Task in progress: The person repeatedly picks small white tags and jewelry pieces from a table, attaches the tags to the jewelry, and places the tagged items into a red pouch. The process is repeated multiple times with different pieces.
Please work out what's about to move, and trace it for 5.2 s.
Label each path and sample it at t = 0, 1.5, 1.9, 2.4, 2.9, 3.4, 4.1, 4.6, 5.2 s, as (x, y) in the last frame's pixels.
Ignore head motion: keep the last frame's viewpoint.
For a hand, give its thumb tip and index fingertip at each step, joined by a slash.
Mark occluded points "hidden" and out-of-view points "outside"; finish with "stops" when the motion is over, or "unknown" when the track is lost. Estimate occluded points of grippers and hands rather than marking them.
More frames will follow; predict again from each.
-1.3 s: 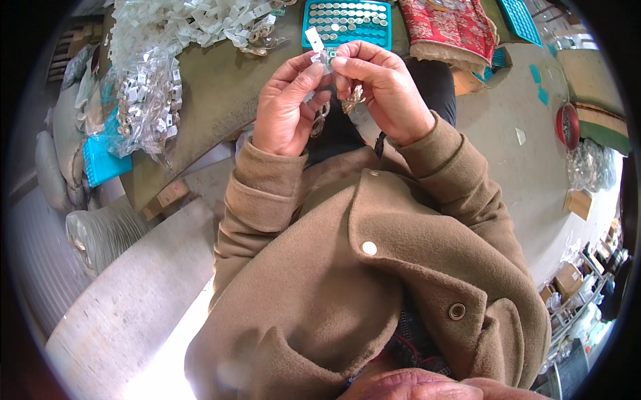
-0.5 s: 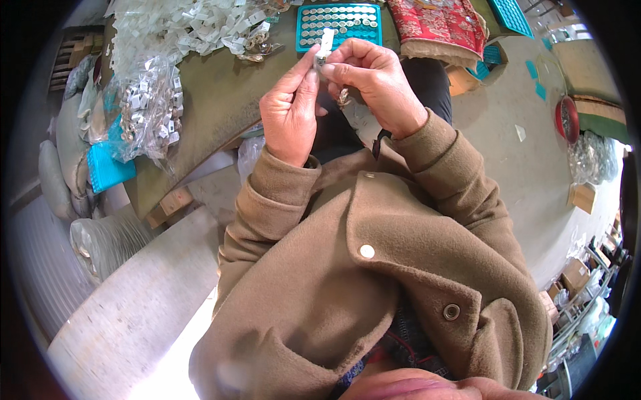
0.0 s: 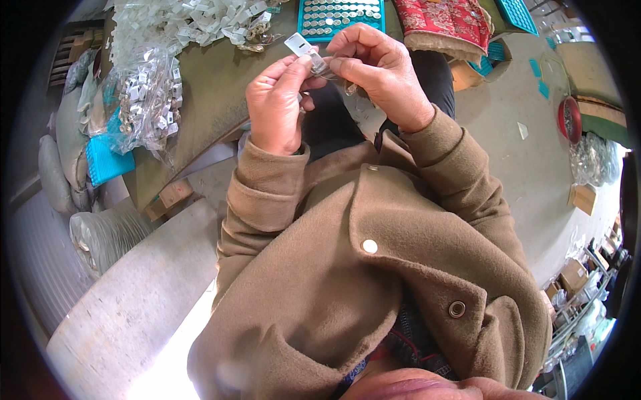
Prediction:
white plastic battery case: (306, 54) (312, 57) (300, 43) (303, 40) (307, 48) (287, 49) (309, 38) (328, 46) (350, 51)
coiled LED wire string: (350, 88) (336, 81) (329, 69) (327, 67) (310, 100) (313, 75) (318, 93) (323, 114) (345, 117)
left hand: (303, 57)/(312, 51) (311, 68)/(319, 61) (297, 59)/(309, 50) (300, 56)/(309, 47) (307, 67)/(310, 57) (282, 58)/(289, 56) (308, 56)/(315, 50) (328, 63)/(329, 51) (333, 65)/(343, 56)
right hand: (335, 63)/(331, 50) (333, 31)/(334, 27) (326, 36)/(322, 30) (323, 33)/(326, 22) (317, 60)/(315, 54) (320, 27)/(315, 22) (324, 42)/(321, 34) (338, 56)/(333, 47) (343, 45)/(335, 59)

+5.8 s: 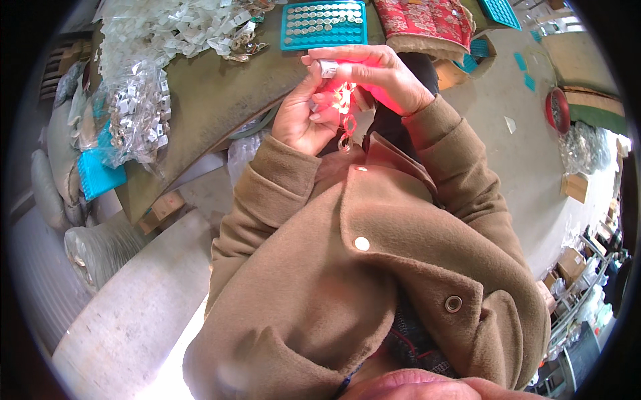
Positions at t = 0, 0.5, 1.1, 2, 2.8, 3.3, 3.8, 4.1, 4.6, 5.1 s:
white plastic battery case: (327, 69) (336, 96) (375, 49) (376, 49) (373, 40) (361, 50) (355, 51) (347, 46) (355, 49) (317, 38)
coiled LED wire string: (345, 105) (357, 98) (369, 89) (370, 88) (366, 86) (358, 97) (355, 96) (350, 92) (356, 95) (324, 85)
left hand: (310, 65)/(321, 61) (332, 57)/(350, 64) (364, 42)/(385, 52) (364, 40)/(387, 51) (360, 29)/(379, 44) (348, 38)/(359, 49) (342, 39)/(355, 52) (329, 36)/(348, 46) (340, 37)/(354, 47) (304, 25)/(330, 31)
right hand: (334, 70)/(314, 57) (356, 76)/(348, 54) (406, 10)/(404, 3) (416, 13)/(410, 7) (389, 38)/(391, 32) (376, 47)/(377, 44) (364, 47)/(364, 45) (364, 38)/(359, 35) (369, 48)/(364, 40) (399, 16)/(395, 6)

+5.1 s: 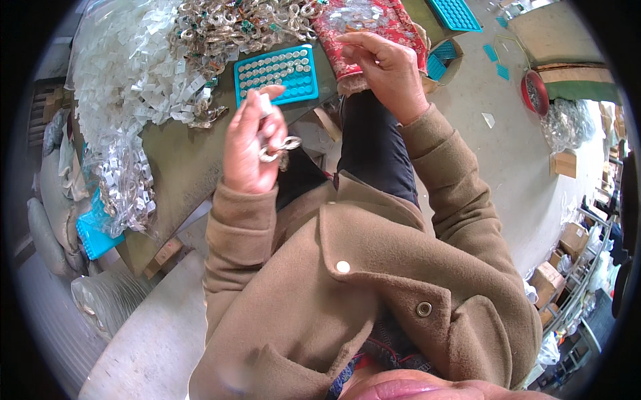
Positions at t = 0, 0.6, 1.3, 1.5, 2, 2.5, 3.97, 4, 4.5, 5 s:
left hand: (250, 93)/(277, 91) (74, 185)/(73, 177) (77, 194)/(70, 187) (119, 161)/(109, 138) (256, 125)/(263, 111) (253, 123)/(261, 112) unknown
right hand: (345, 56)/(340, 45) (357, 35)/(361, 28) (369, 39)/(370, 36) (363, 34)/(366, 31) (357, 32)/(361, 28) (368, 34)/(371, 31) (385, 42)/(387, 44) (385, 41)/(388, 42) (357, 43)/(353, 36) (372, 39)/(359, 39)

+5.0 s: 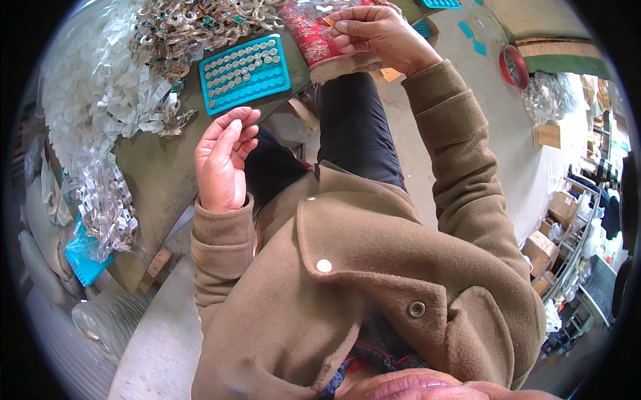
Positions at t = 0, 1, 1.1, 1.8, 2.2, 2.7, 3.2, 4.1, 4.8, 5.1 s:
empty blue battery tray: hidden (405, 114) (409, 115) (417, 139) stops
left hand: (233, 123)/(242, 109) (236, 121)/(243, 108) (234, 121)/(241, 108) (226, 131)/(233, 118) (228, 135)/(236, 121) (217, 126)/(224, 112) (226, 120)/(233, 107) (201, 129)/(207, 115) (207, 130)/(213, 114) (229, 118)/(236, 103)
right hand: (343, 21)/(329, 23) outside outside (326, 32)/(323, 26) (335, 32)/(327, 23) (335, 15)/(336, 11) (317, 20)/(318, 12) (341, 40)/(335, 29) (373, 20)/(363, 10) (469, 14)/(474, 0)

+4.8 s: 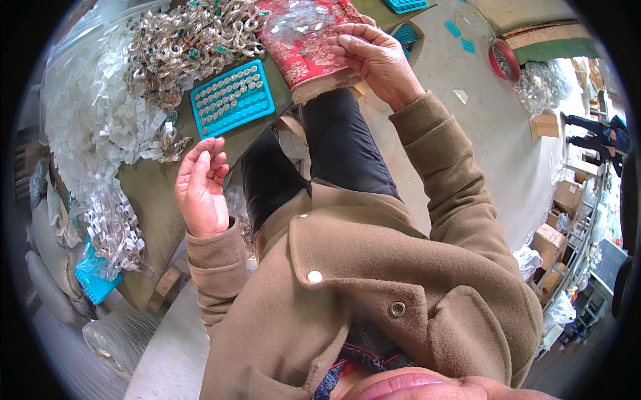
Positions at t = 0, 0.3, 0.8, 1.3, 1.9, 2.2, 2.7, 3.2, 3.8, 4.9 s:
coiled LED wire string: (175, 149) (175, 149) (175, 149) (175, 149) (175, 149) (178, 150) (165, 163) (168, 163) (181, 169) (207, 177)
white plastic battery case: hidden hidden hidden hidden hidden hidden hidden hidden (142, 186) (153, 167)
left hand: (202, 155)/(206, 140) (221, 143)/(227, 128) (236, 141)/(242, 127) (226, 150)/(233, 137) (166, 162)/(165, 153) (186, 151)/(178, 148) (180, 164)/(173, 161) (164, 172)/(151, 165) (190, 167)/(187, 164) (155, 170)/(147, 163)
right hand: (347, 35)/(337, 26) (441, 14)/outside (447, 48)/(448, 41) (320, 51)/(317, 45) (305, 29)/(305, 17) (235, 93)/(216, 84) (182, 153)/(172, 147) (172, 148)/(167, 144) (180, 157)/(179, 142) (208, 147)/(213, 144)

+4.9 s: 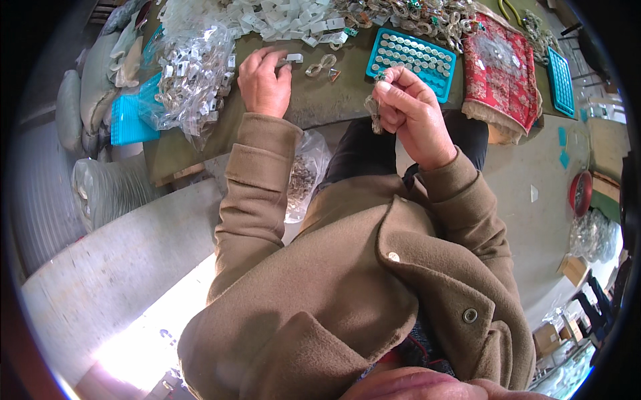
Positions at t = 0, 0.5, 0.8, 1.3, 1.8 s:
coiled LED wire string: (374, 108) (399, 130) (404, 136) (395, 147) (406, 147)
white plastic battery case: (290, 58) (363, 96) (370, 97) (384, 87) (394, 85)
left hand: (284, 62)/(282, 51) (345, 92)/(348, 97) (366, 97)/(367, 91) (369, 96)/(370, 67) (379, 98)/(382, 78)
right hand: (383, 84)/(387, 86) (378, 98)/(378, 93) (391, 97)/(389, 96) stops

